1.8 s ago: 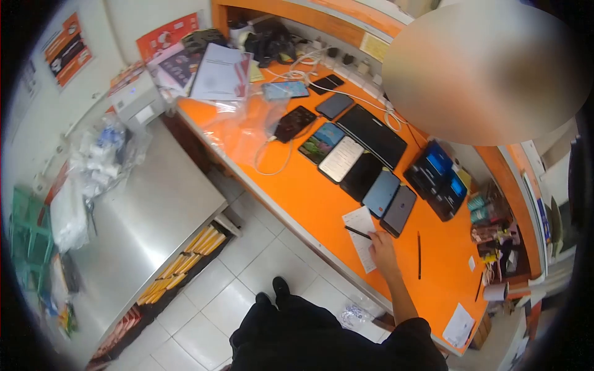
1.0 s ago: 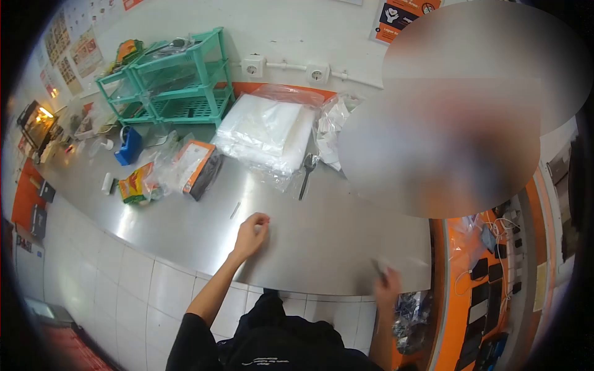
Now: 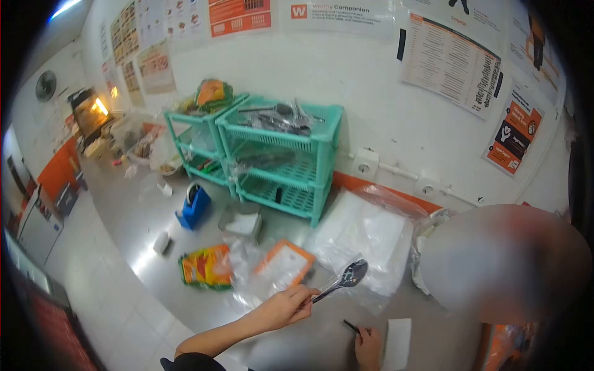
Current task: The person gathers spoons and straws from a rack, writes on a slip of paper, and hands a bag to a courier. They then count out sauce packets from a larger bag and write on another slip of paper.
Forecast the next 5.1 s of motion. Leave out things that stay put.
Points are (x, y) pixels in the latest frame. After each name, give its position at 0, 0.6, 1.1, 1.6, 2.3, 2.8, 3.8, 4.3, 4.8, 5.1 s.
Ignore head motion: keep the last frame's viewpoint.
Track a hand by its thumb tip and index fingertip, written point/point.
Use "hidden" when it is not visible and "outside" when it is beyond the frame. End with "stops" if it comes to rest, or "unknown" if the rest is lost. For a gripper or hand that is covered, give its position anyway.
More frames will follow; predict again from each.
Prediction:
thin black pen: (354, 328) (363, 321) (371, 314) stops
bundle of wrapped black spoons: (278, 118) (278, 118) (288, 123) (258, 71) (308, 319) (342, 347) (367, 364) (373, 367) (357, 362) (357, 355)
wrapped black spoon: (342, 280) (330, 293) (316, 250) (310, 160) (311, 366) outside outside outside hidden hidden
left hand: (308, 308)/(316, 293) (265, 133)/(287, 95) (267, 136)/(293, 121) (269, 72)/(266, 66) (323, 304)/(324, 303) (341, 321)/(339, 318) (375, 346)/(387, 354) (371, 364)/(383, 357) (360, 351)/(363, 342) (357, 350)/(362, 339)
right hand: (356, 337)/(364, 327) (316, 279)/(306, 276) (298, 240)/(290, 239) (289, 157)/(294, 150) (301, 363)/(322, 351) outside/(360, 369) outside/(404, 369) outside/(395, 368) (364, 370)/(366, 365) outside/(383, 365)

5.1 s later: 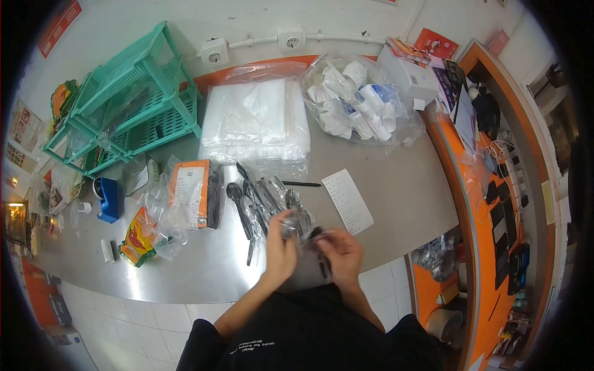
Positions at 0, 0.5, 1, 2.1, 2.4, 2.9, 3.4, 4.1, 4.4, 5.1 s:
orange food box in a clear bag: (195, 194) (195, 194) (195, 194) (195, 194) (195, 194) (195, 194) (195, 194) (191, 188) (184, 216) (455, 324)
bundle of wrapped black spoons: (293, 232) (282, 252) (238, 241) (255, 250) (248, 245) (212, 269) (148, 281) (177, 287) (178, 253) hidden
wrapped black spoon: hidden hidden (323, 206) (294, 209) stops
left hand: (289, 227)/(285, 212) (269, 234)/(283, 233) (249, 229)/(249, 229) (267, 244)/(266, 235) (257, 237)/(258, 229) (217, 259)/(216, 252) (174, 287)/(156, 267) (171, 274)/(172, 270) (184, 255)/(190, 252) (424, 296)/(427, 294)
right hand: (324, 244)/(330, 230) (288, 232)/(298, 212) (308, 211)/(311, 209) (284, 244)/(288, 218) (291, 280)/(279, 227) (239, 281)/(236, 262) (155, 288)/(149, 277) (187, 209)/(181, 203) (190, 238)/(180, 236) (438, 361)/(442, 359)

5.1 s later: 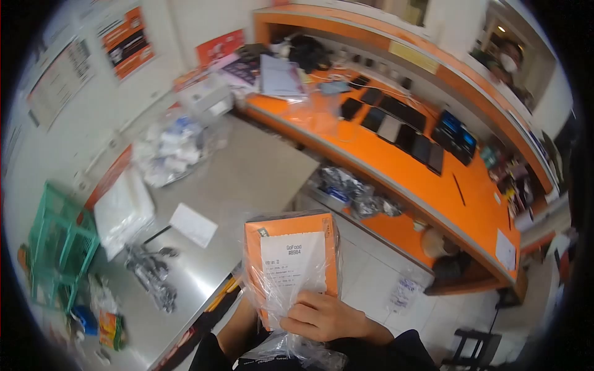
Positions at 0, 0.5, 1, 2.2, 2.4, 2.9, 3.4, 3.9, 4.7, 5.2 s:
orange food box in a clear bag: (291, 269) (400, 184) (447, 133) (529, 109) (525, 106) (509, 97) (508, 95) (498, 76) hidden hidden
bundle of wrapped black spoons: hidden hidden hidden (437, 129) (435, 126) (431, 126) (427, 140) (427, 142) (266, 314) (166, 290)
left hand: (272, 256)/(282, 253) (369, 195)/(375, 198) (422, 149)/(425, 154) (440, 126)/(438, 132) (438, 124)/(436, 128) (429, 118)/(429, 122) (422, 128)/(417, 130) (426, 134)/(423, 136) (296, 312)/(256, 298) (195, 294)/(167, 274)
right hand: (294, 323)/(282, 320) (400, 226)/(396, 212) (450, 155)/(446, 143) (532, 118)/(534, 117) (527, 107)/(528, 104) (511, 81)/(510, 84) (505, 82)/(514, 81) (466, 125)/(465, 116) (278, 295)/(270, 297) (169, 269)/(157, 272)

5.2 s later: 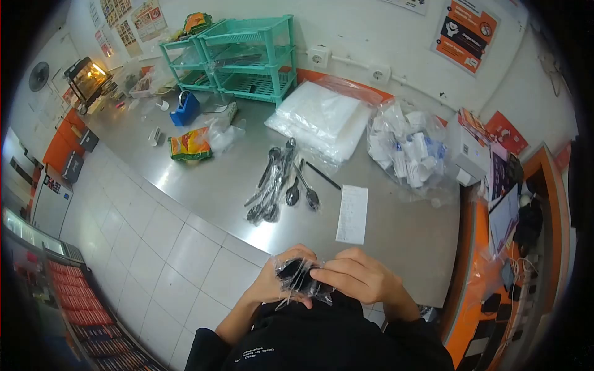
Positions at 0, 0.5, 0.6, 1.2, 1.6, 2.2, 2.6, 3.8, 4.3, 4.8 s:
bundle of wrapped black spoons: (302, 280) (293, 214) (276, 194) (230, 177) (226, 170) (234, 144) (217, 148) (222, 147) (219, 151) (219, 151)
wrapped black spoon: (269, 165) (269, 165) (269, 165) (269, 165) (269, 165) (269, 165) (279, 151) hidden hidden hidden
left hand: (311, 310)/(316, 266) (299, 249)/(312, 207) (278, 232)/(294, 195) (227, 202)/(248, 181) (233, 172)/(240, 163) (234, 139)/(248, 136) (224, 144)/(228, 140) (217, 143)/(234, 140) (226, 153)/(231, 145) (222, 158)/(229, 152)
right hand: (331, 282)/(323, 276) (317, 223)/(310, 213) (294, 203)/(282, 187) (232, 181)/(224, 166) (285, 156)/(296, 155) (245, 152)/(240, 166) (270, 155)/(280, 150) (232, 158)/(229, 149) (287, 154)/(295, 154) (222, 163)/(224, 149)

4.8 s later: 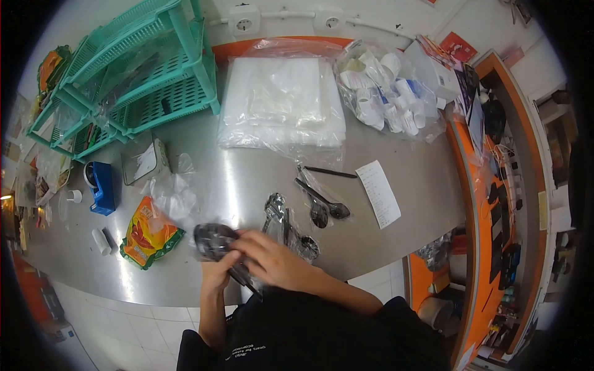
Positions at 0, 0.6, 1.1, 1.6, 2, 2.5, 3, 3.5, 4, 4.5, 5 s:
bundle of wrapped black spoons: (223, 249) (214, 270) (219, 275) (204, 279) (248, 285) (210, 286) (209, 280) (209, 279) (206, 280) (235, 268) (214, 274)
wrapped black spoon: (329, 203) (329, 203) (329, 203) (329, 203) (329, 203) (329, 203) (329, 203) (332, 206) (342, 247) (252, 264) hidden
wrapped black spoon: (315, 205) (315, 205) (315, 205) (315, 205) (315, 205) (315, 205) (317, 216) (304, 226) stops
wrapped black spoon: (272, 212) (272, 212) (272, 212) (272, 212) (272, 212) (268, 222) (266, 229) (266, 229) (266, 229) (266, 229) (261, 233)
wrapped black spoon: (303, 243) (303, 243) (303, 243) (304, 263) (296, 301) hidden hidden hidden hidden hidden hidden
left hand: (234, 254)/(226, 232) (225, 272)/(211, 243) (235, 283)/(221, 252) (213, 288)/(198, 250) (263, 303)/(251, 267) (225, 298)/(214, 270) (222, 292)/(211, 263) (223, 291)/(211, 262) (221, 289)/(208, 260) (252, 280)/(239, 243) (220, 275)/(215, 255)
right hand: (249, 265)/(237, 248) (275, 258)/(270, 256) (246, 284)/(236, 274) (331, 260)/(332, 253) (306, 297)/(301, 296) (265, 238)/(260, 219) (318, 229)/(324, 215) (340, 223)/(343, 216) (352, 234)/(346, 232) (247, 265)/(243, 239) (265, 218)/(267, 205)

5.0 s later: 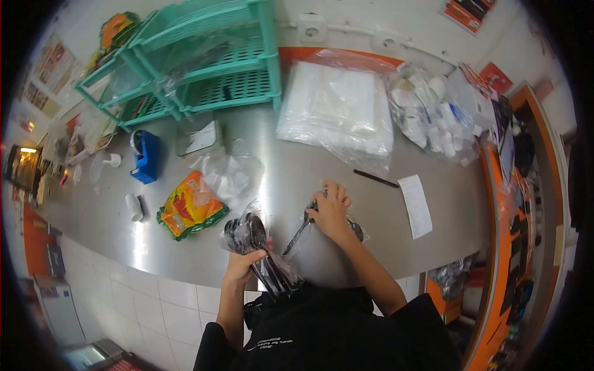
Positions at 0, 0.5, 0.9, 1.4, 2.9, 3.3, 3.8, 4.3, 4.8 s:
thin black pen: (376, 178) (376, 178) (376, 178) (376, 178) (376, 178) (376, 178) (376, 178) (376, 178) (452, 226)
bundle of wrapped black spoons: (258, 250) (294, 259) (279, 250) (316, 244) (166, 26) (158, 30) (172, 23) (172, 23) hidden
wrapped black spoon: (304, 224) (306, 251) hidden hidden hidden hidden hidden hidden hidden
left hand: (264, 253)/(261, 234) (300, 269)/(307, 240) (284, 250)/(285, 236) (322, 245)/(320, 221) (231, 220)/(231, 218) (233, 219)/(233, 219) (231, 217)/(234, 221) (411, 237)/(414, 223) (422, 232)/(426, 218)
right hand: (313, 209)/(317, 197) (307, 244)/(301, 236) (353, 237)/(362, 218) (332, 250)/(329, 234) (177, 34)/(171, 16) (156, 34)/(170, 23) (264, 26)/outside (407, 188)/(408, 181) (443, 217)/(446, 221)

